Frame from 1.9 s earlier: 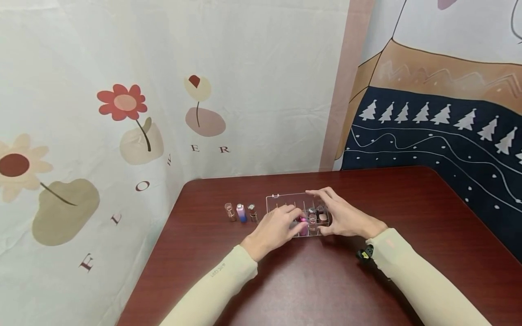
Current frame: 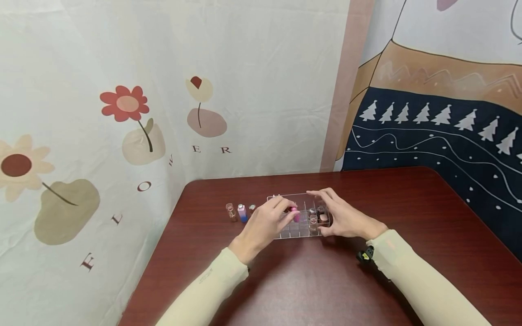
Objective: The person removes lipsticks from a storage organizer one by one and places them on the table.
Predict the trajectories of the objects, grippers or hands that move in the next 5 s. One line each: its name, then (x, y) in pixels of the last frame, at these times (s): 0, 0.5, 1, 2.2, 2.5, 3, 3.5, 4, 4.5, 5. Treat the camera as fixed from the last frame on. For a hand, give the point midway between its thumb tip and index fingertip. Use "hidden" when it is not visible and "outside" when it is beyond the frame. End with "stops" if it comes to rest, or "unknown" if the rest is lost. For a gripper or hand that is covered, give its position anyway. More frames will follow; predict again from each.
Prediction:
bright pink lipstick: (296, 215) (283, 214) (265, 213) (237, 215) (233, 215) (229, 215) (225, 214) stops
left hand: (289, 213) (275, 210) (257, 210) (228, 211) (223, 211) (219, 210) (215, 209) (213, 208) (215, 208) (214, 203)

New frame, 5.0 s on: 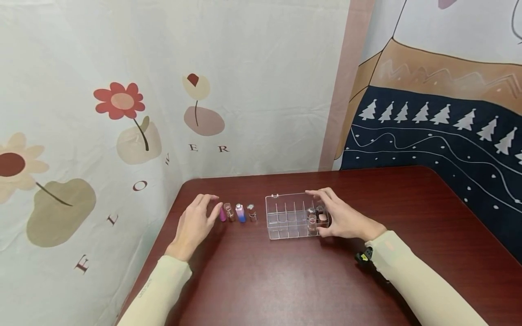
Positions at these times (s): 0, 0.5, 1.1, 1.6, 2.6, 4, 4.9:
left hand: (212, 202) (226, 200) (248, 202) (270, 204) (303, 215) (310, 220) (307, 213)

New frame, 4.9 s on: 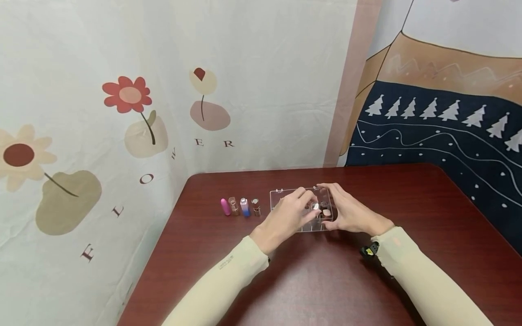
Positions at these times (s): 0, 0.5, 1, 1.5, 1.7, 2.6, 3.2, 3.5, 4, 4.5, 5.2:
clear-capped rose-gold lipstick: (314, 208) (307, 206) (297, 204) (282, 204) (275, 204) (252, 209) (255, 216) stops
left hand: (311, 207) (303, 206) (293, 202) (277, 202) (269, 201) (247, 206) (248, 213) (250, 216) (249, 217) (248, 216) (249, 212)

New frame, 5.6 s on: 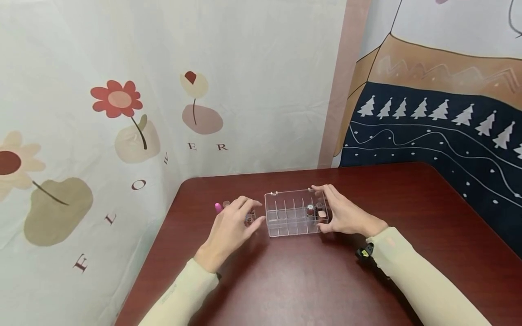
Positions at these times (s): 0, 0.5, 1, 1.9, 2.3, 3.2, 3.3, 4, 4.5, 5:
left hand: (254, 213) (273, 210) (289, 207) (303, 208) (306, 209) (305, 210) (305, 210) (304, 209) (304, 206) (305, 203)

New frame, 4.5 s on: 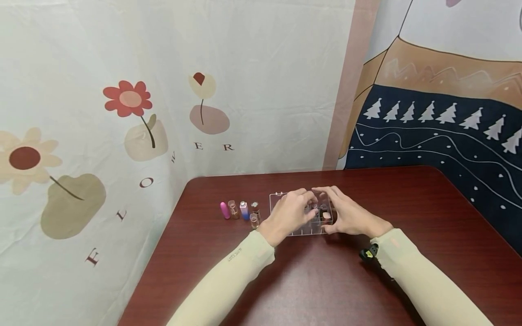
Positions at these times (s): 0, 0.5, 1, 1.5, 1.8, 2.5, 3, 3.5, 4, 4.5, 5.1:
dark lipstick with silver top: (315, 206) (316, 206) (309, 204) (296, 202) (289, 203) (270, 202) (261, 201) (255, 200) (248, 200) (243, 203) (240, 206)
left hand: (309, 207) (310, 204) (303, 201) (289, 201) (282, 200) (263, 200) (253, 198) (247, 196) (240, 197) (234, 200) (231, 203)

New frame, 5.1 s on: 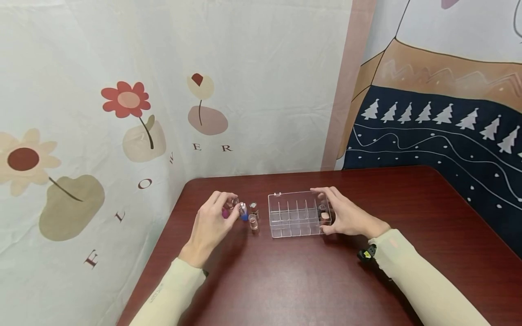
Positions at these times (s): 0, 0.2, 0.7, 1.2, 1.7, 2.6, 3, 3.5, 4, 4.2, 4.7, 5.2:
dark lipstick with silver top: (238, 206) (237, 208) (238, 211) (239, 216) stops
left hand: (229, 203) (229, 205) (230, 210) (231, 213) (233, 216) (233, 219) (233, 217) (243, 210) (267, 204) (275, 203) (296, 203) (311, 205)

